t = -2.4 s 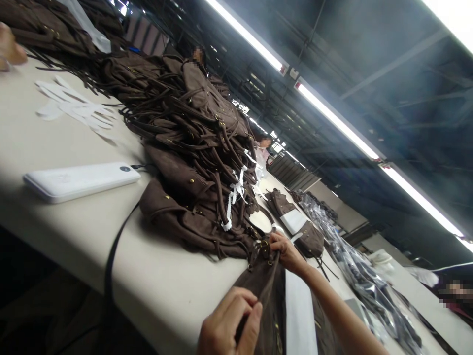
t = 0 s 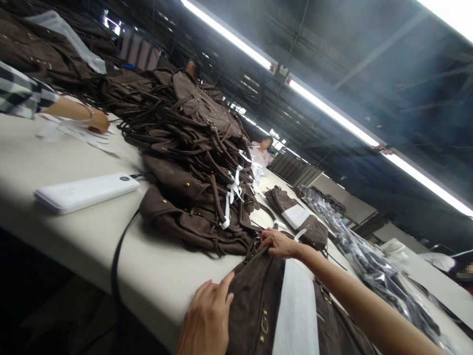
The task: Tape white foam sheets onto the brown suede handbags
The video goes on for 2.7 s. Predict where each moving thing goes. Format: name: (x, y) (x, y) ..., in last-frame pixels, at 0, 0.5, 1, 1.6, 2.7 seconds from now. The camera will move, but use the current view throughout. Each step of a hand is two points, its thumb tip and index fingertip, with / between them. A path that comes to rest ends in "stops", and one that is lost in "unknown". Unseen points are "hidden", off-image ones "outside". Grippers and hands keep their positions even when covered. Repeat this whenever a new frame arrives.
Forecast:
brown suede handbag with white foam band: (296, 311) (297, 315) (297, 311) (296, 325) (295, 315)
left hand: (227, 293)/(233, 276) (230, 283)/(230, 299) (225, 288)/(231, 283) (230, 288)/(233, 280) (233, 275)/(231, 274)

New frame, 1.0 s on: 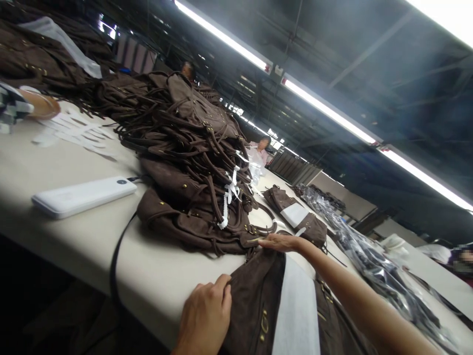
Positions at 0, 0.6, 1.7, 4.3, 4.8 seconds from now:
brown suede handbag with white foam band: (296, 308) (295, 321) (292, 310) (265, 297) (296, 278)
left hand: (224, 287)/(230, 283) (229, 287)/(232, 279) (232, 274)/(229, 274) unknown
right hand: (258, 248)/(271, 254) (252, 253)/(255, 253) (262, 241)/(254, 239) (351, 349)/outside outside/(388, 332)

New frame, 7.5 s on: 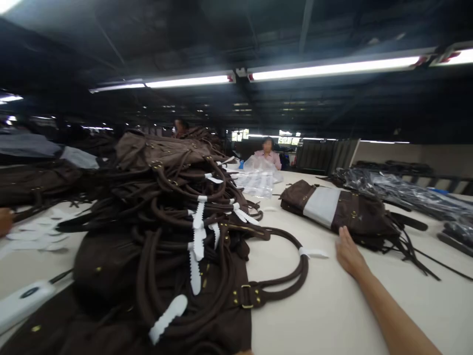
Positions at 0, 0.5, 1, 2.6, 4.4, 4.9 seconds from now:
brown suede handbag with tassels: (161, 153) (161, 153) (149, 146) hidden hidden hidden

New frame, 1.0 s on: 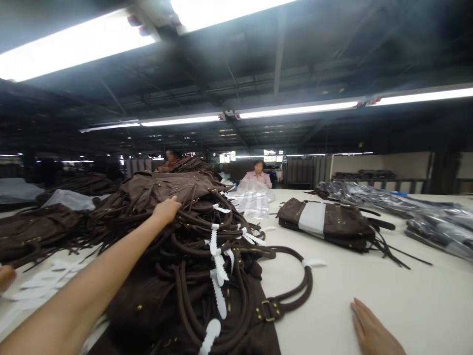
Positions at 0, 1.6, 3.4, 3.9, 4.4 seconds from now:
brown suede handbag with tassels: (174, 190) hidden outside outside outside

